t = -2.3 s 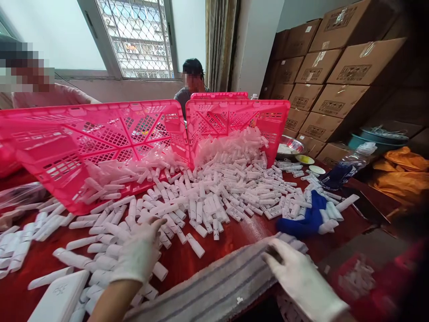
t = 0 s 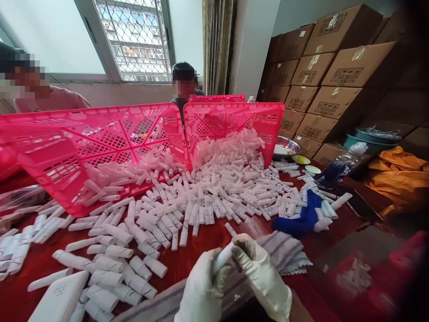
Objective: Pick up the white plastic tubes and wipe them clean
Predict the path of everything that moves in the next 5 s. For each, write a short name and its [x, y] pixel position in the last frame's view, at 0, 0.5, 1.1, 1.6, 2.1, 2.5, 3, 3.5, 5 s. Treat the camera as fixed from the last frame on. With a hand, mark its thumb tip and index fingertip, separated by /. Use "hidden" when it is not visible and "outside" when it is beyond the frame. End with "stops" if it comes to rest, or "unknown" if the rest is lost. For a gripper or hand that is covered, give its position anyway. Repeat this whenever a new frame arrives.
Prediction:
white plastic tube: [223, 257] [266, 278] hidden hidden hidden hidden hidden hidden hidden
white plastic tube: [184, 235] [184, 235] [194, 243] [218, 248] [221, 258] [227, 261] [226, 259] hidden hidden
short white tube insert: [231, 231] [231, 231] [237, 229] [230, 240] [242, 238] hidden hidden hidden hidden
left hand: [225, 266]/[219, 253] [218, 257]/[216, 251] [198, 246]/[198, 242] [218, 258]/[221, 244] [226, 260]/[227, 272] [234, 262]/[231, 275] [229, 260]/[230, 277] [175, 246]/[189, 233] [222, 267]/[223, 250]
right hand: [234, 246]/[233, 250] [271, 269]/[271, 268] [237, 231]/[233, 222] [224, 236]/[226, 240] [236, 229]/[239, 236] [229, 234]/[226, 249] [231, 247]/[230, 255] unknown

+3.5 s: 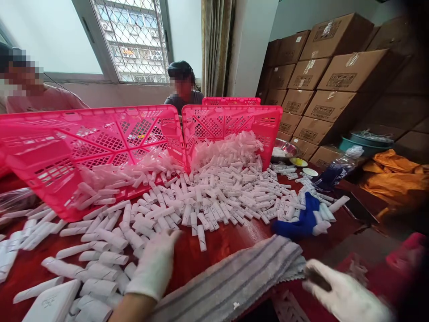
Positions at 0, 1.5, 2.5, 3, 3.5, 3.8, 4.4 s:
white plastic tube: hidden hidden hidden hidden [196, 256] [216, 261] [223, 261]
left hand: [172, 252]/[186, 237] [221, 273]/[221, 255] [141, 267]/[154, 259] [178, 252]/[182, 249] [209, 257]/[202, 247] [217, 269]/[218, 255] [222, 263]/[224, 266]

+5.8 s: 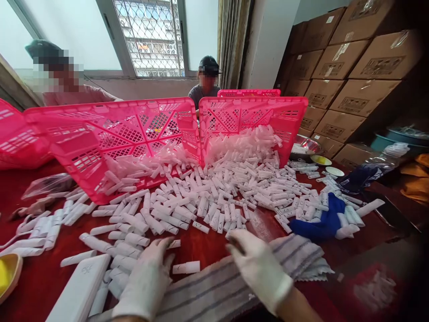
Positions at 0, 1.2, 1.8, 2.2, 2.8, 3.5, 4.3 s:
white plastic tube: [171, 244] [232, 264] [238, 273] hidden hidden hidden hidden
white plastic tube: [186, 267] [186, 267] [186, 267] [189, 268] [221, 250] [239, 253] [239, 258]
left hand: [165, 253]/[172, 240] [236, 263]/[237, 265] [230, 262]/[233, 285] [193, 268]/[197, 252] [216, 243]/[212, 245] [234, 262]/[231, 252] [234, 261]/[245, 278]
right hand: [234, 245]/[230, 241] [231, 232]/[226, 244] [242, 256]/[242, 266] [304, 273]/[311, 277] [241, 236]/[241, 240] [243, 229]/[239, 226] [242, 235]/[245, 241]

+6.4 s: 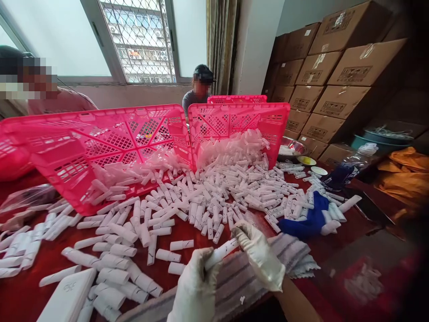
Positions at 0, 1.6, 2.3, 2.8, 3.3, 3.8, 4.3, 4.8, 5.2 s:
white plastic tube: [168, 256] [200, 251] [220, 262] [222, 257] hidden hidden hidden hidden hidden
white plastic tube: hidden [182, 226] [182, 226] [182, 226] [177, 243] [202, 238] [229, 254] [231, 248] [231, 252]
left hand: [219, 261]/[214, 254] [203, 253]/[205, 247] [223, 264]/[224, 261] [221, 260]/[221, 255] [171, 252]/[182, 240] [203, 243]/[203, 236] [227, 258]/[227, 276] [232, 257]/[233, 271] [234, 256]/[234, 267]
right hand: [229, 229]/[230, 239] [221, 243]/[220, 243] [226, 242]/[221, 243] [230, 241]/[231, 249] [283, 258]/[286, 265] [241, 216]/[237, 213] [233, 240]/[238, 249] [240, 236]/[237, 235] [234, 236]/[235, 247]

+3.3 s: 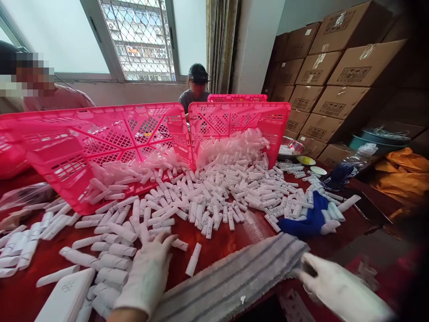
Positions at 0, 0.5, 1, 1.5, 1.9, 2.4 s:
white plastic tube: [178, 243] [203, 239] [232, 255] [233, 249] [233, 253] [249, 258]
left hand: [171, 252]/[182, 240] [203, 243]/[204, 236] [228, 258]/[228, 277] [233, 258]/[234, 271] [235, 257]/[235, 268] [246, 266]/[242, 259]
right hand: [284, 258]/[287, 265] [241, 216]/[237, 213] [234, 240]/[240, 249] [241, 236]/[238, 236] [236, 236]/[236, 248] [255, 247]/[252, 246]

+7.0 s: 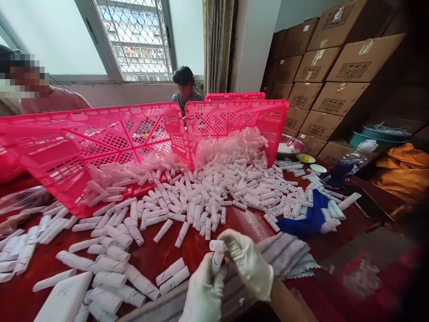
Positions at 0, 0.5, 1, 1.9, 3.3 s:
white plastic tube: [217, 261] [215, 257] [223, 266] [230, 271] hidden
short white tube insert: [218, 245] [226, 249] [234, 253] hidden hidden
white plastic tube: [170, 272] [170, 272] [170, 272] [170, 272] [192, 251]
left hand: [222, 261]/[221, 256] [227, 265]/[224, 266] [230, 273]/[224, 284] [221, 265]/[232, 294] [195, 240]/[193, 238]

